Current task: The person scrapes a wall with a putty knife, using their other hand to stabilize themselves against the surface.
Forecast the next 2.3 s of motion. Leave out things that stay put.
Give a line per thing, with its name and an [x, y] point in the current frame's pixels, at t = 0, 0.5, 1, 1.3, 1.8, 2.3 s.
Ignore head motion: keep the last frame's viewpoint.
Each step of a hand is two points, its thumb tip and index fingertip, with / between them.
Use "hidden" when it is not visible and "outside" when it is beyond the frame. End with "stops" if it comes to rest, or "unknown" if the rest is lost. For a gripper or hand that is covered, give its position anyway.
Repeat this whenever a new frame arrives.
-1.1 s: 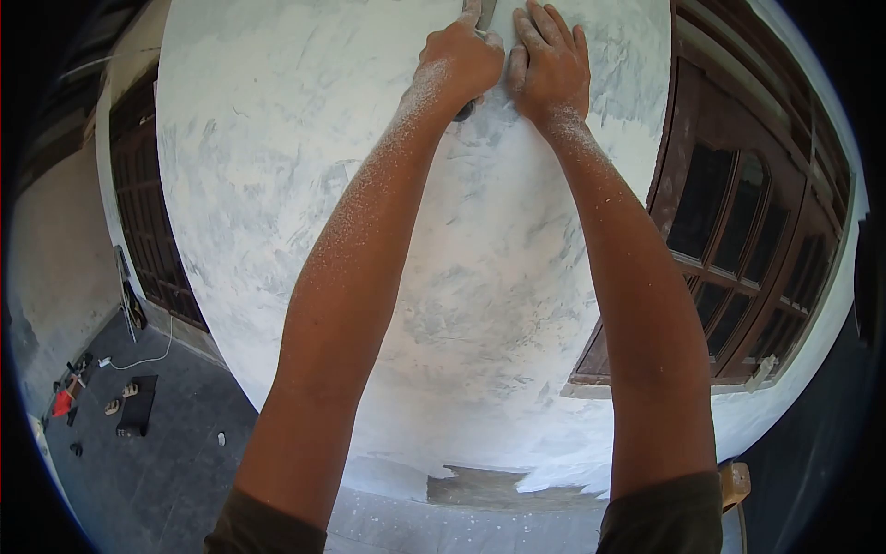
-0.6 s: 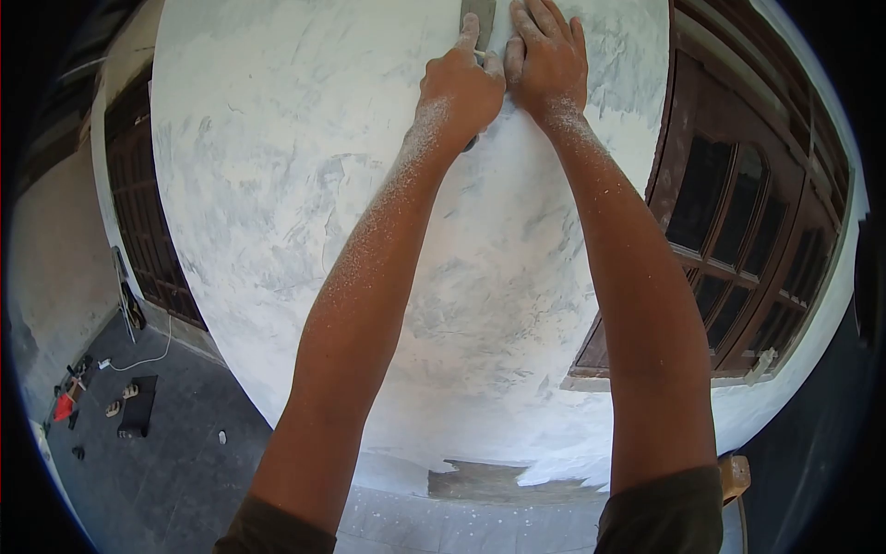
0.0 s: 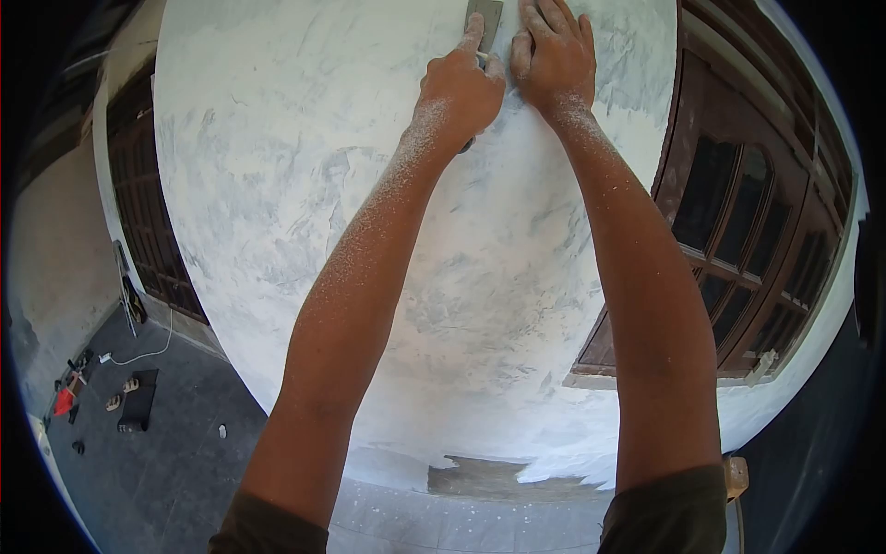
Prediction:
metal putty knife with dark handle: [476, 65] [473, 71] [476, 25] [476, 49] [477, 18] [478, 64]
left hand: [488, 63]/[469, 22] [487, 62]/[466, 20] [495, 25]/outside [484, 36]/outside [495, 26]/outside [488, 49]/[466, 11]

